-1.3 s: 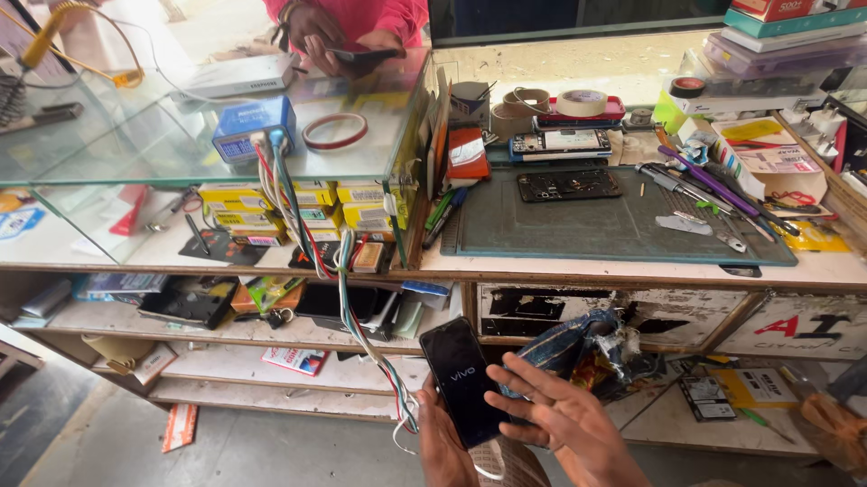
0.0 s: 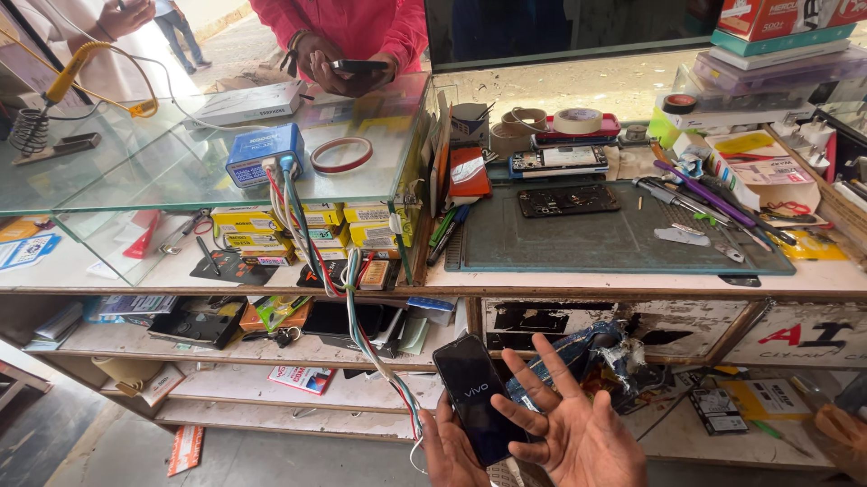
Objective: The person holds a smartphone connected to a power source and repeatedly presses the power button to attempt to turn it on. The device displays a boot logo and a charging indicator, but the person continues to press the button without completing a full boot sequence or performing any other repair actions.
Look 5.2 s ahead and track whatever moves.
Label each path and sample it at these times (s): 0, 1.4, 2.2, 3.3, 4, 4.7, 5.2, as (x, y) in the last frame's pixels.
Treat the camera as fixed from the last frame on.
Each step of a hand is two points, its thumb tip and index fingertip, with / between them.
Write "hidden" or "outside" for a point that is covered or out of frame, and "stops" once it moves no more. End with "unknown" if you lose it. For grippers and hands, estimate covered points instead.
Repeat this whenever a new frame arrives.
black Vivo smartphone: (480, 400) hidden (480, 400) (478, 399) (473, 399) (456, 384) (465, 388)
left hand: (418, 411)/(460, 378) (420, 411)/(458, 384) (420, 413)/(461, 381) (420, 409)/(459, 381) (420, 410)/(457, 374) (403, 405)/(442, 362) (409, 404)/(446, 368)
right hand: (604, 384)/(540, 341) (309, 448)/(265, 323) (506, 436)/(490, 413) (512, 423)/(497, 404) (445, 469)/(422, 446) (542, 356)/(481, 333) (515, 381)/(516, 386)

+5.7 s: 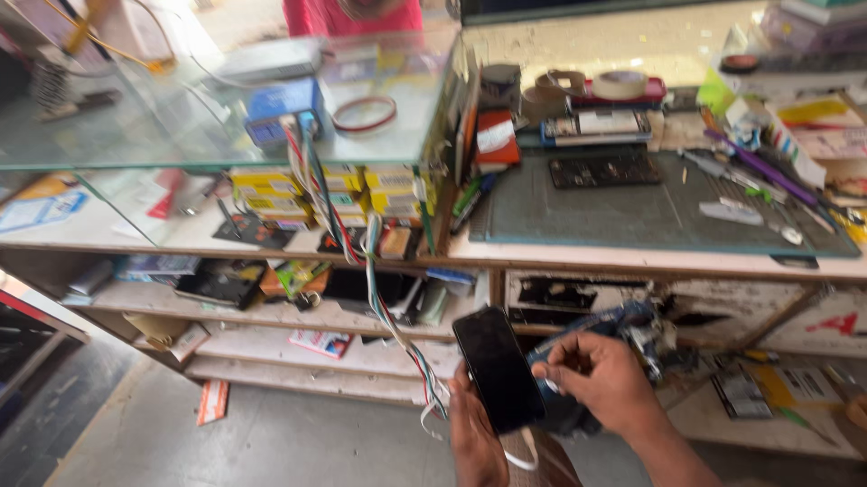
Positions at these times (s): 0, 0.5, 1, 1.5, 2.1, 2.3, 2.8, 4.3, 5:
left hand: (447, 378)/(474, 346) (447, 379)/(475, 346) (463, 377)/(475, 350) (533, 395)/(501, 355) (539, 399)/(508, 356) (542, 401)/(509, 357) stops
right hand: (539, 365)/(548, 365) (516, 387)/(529, 355) (531, 365)/(527, 358) (525, 377)/(518, 372) (530, 377)/(527, 380) (530, 377)/(530, 380) stops

